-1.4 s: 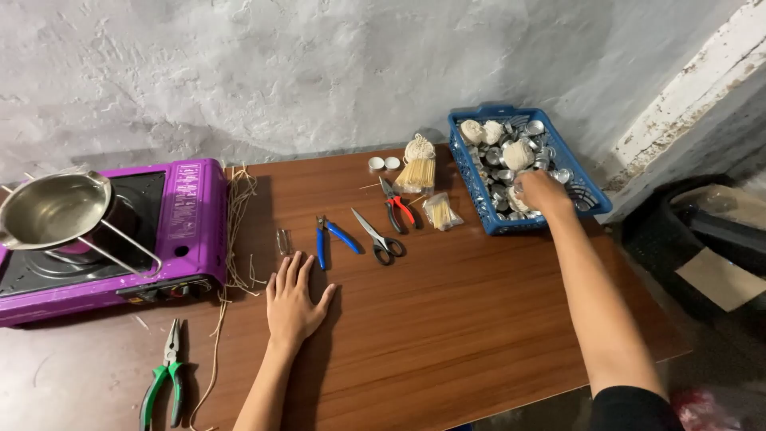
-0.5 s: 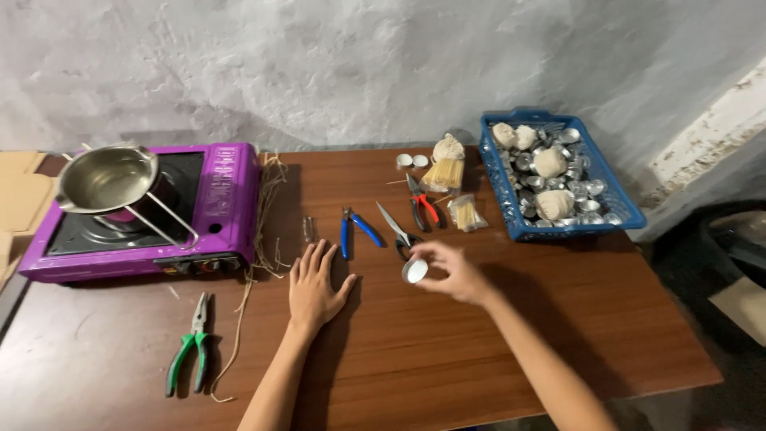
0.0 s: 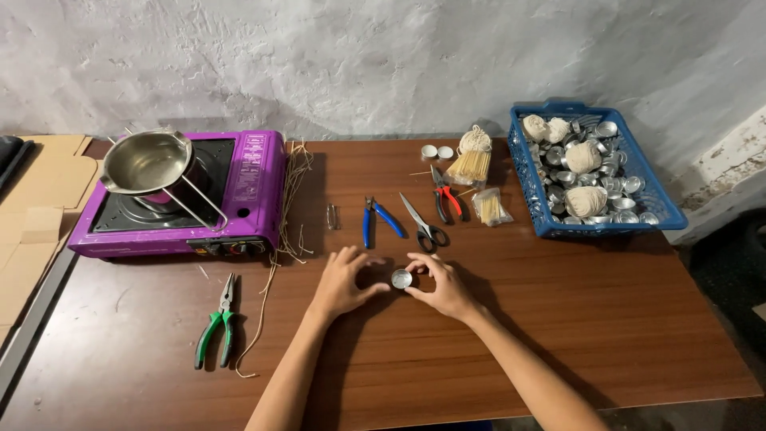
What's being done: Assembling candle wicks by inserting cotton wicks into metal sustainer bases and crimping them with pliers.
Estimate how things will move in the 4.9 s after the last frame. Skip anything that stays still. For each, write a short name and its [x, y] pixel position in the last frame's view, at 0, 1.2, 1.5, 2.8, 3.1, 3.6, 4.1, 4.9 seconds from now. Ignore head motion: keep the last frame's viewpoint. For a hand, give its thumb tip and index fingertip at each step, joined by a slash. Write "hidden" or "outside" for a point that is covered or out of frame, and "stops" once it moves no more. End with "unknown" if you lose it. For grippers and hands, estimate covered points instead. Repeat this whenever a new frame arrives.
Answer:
small coil of thin wire: [333, 215] [333, 215] [334, 212] [367, 230] [369, 229] [371, 228] [373, 230] [363, 237]
left hand: [388, 290]/[377, 262] [354, 242]/[349, 241] [338, 217]/[326, 216] [377, 237]/[368, 228] [372, 235]/[367, 228] [373, 236]/[371, 228] [373, 236]/[372, 227] [372, 235]/[372, 237]
right hand: [408, 292]/[408, 256] [404, 292]/[405, 257] [408, 285]/[409, 256] [373, 228]/[372, 226] [378, 228]/[376, 224] [378, 226]/[378, 216] [387, 221]/[383, 212] [385, 222]/[382, 219]

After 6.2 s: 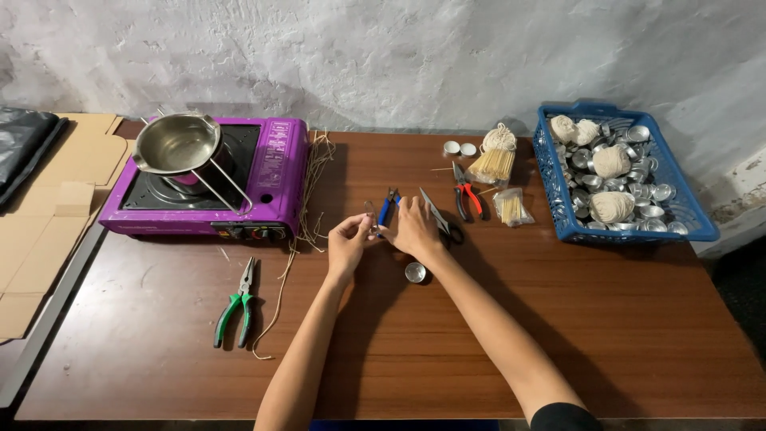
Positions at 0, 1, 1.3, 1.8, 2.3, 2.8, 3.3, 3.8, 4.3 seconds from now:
blue-handled wire cutters: [393, 205] [393, 205] [392, 210] [393, 209] [402, 238] [402, 236] [400, 235] [399, 242] [399, 247]
right hand: [377, 232]/[404, 210] [384, 209]/[376, 201] [395, 210]/[392, 202] [382, 221]/[403, 203] [396, 252]/[397, 234] [395, 243]/[394, 231] [400, 239]/[395, 235] [399, 236]/[395, 257] [396, 242]/[394, 261]

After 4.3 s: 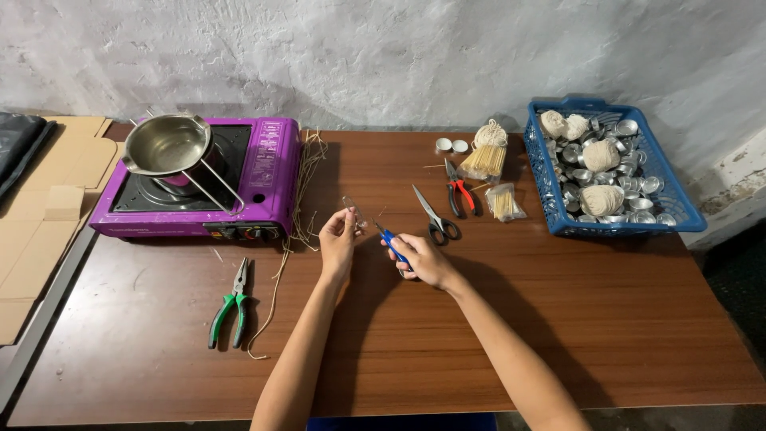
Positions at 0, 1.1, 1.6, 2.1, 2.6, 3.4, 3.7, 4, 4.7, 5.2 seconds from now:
small coil of thin wire: [353, 212] [354, 212] [352, 217] [341, 223] [345, 222] [345, 222] [345, 222] [345, 231] [344, 253] [347, 254]
blue-handled wire cutters: [393, 243] [394, 239] [407, 237] [415, 222] [411, 222] [393, 206] [404, 233] stops
black-handled scissors: [436, 220] [436, 220] [436, 220] [436, 220] [436, 220] [436, 220] [436, 220] [431, 212] [435, 234] [421, 240]
left hand: [351, 211]/[356, 209] [352, 212]/[357, 208] [357, 220]/[351, 213] [351, 219]/[348, 213] [388, 241]/[380, 214] [388, 253]/[385, 246] [378, 251]/[373, 246] [363, 235]/[356, 228] [353, 264]/[353, 244] [315, 276]/[320, 270]
right hand: [390, 239]/[388, 257] [391, 242]/[394, 257] [406, 247]/[410, 231] [415, 240]/[418, 214] [415, 241]/[409, 219] [387, 220]/[405, 200] [381, 223]/[412, 205] [419, 224]/[437, 214] [430, 248]/[435, 238] [433, 247]/[436, 237]

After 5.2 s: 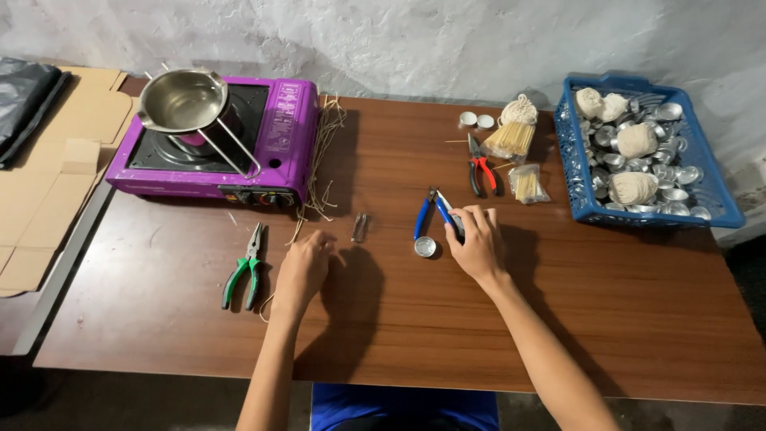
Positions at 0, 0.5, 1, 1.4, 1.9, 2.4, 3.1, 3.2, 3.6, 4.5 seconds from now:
small coil of thin wire: [360, 227] [360, 227] [353, 223] [344, 219] [362, 218] [397, 183] [400, 194] [397, 194] stops
blue-handled wire cutters: [432, 208] [432, 208] [432, 208] [432, 208] [432, 208] [432, 208] [432, 208] [432, 208] [432, 208] [540, 250]
black-handled scissors: [452, 217] [441, 225] [439, 229] [444, 223] [446, 222] [452, 223] [459, 218] [464, 226] [481, 222] [499, 244]
left hand: [327, 247]/[332, 241] [355, 281]/[345, 260] [354, 231]/[344, 222] [343, 227]/[334, 223] [335, 251]/[332, 252] [389, 180]/[389, 179] [401, 208]/[397, 189] [420, 227]/[417, 210] [423, 229]/[416, 212] [419, 265]/[405, 239]
right hand: [449, 225]/[453, 216] [445, 232]/[445, 225] [446, 231]/[446, 224] [448, 229]/[448, 222] [448, 230]/[448, 224] [452, 229]/[452, 220] [453, 231]/[454, 219] [461, 233]/[464, 220] [479, 223]/[479, 216] [544, 253]/[546, 250]

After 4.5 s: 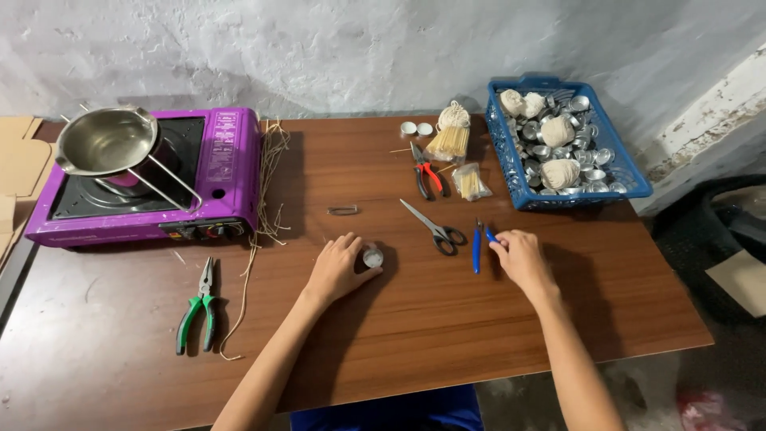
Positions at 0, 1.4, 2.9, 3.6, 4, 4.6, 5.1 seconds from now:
red-and-black-handled pliers: [425, 170] [424, 171] [444, 208] stops
left hand: [379, 274]/[362, 251] [323, 250]/[307, 241] [327, 255]/[317, 251] [338, 246]/[327, 246] stops
right hand: [492, 244]/[495, 241] [417, 198]/[443, 179] [468, 219]/[475, 207] [466, 202]/[470, 187] [474, 198]/[464, 193] [468, 201]/[458, 191] [465, 204]/[454, 189]

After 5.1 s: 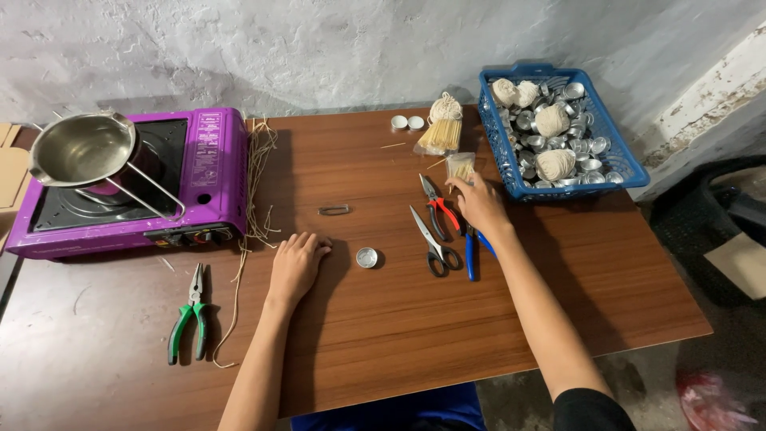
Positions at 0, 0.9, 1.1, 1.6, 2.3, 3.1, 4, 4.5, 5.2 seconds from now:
left hand: [331, 251]/[318, 249] [331, 250]/[317, 241] [329, 247]/[313, 225] [326, 246]/[312, 224] [311, 231]/[316, 230] [364, 206]/[358, 195] [370, 223]/[363, 207] [359, 219]/[349, 202] [366, 221]/[353, 219]
right hand: [459, 199]/[448, 183] [449, 193]/[447, 186] [443, 197]/[445, 190] [440, 194]/[444, 197] [452, 196]/[451, 202] [389, 226]/[389, 224] [379, 233]/[378, 225] [379, 228]/[378, 223] [374, 226]/[369, 219]

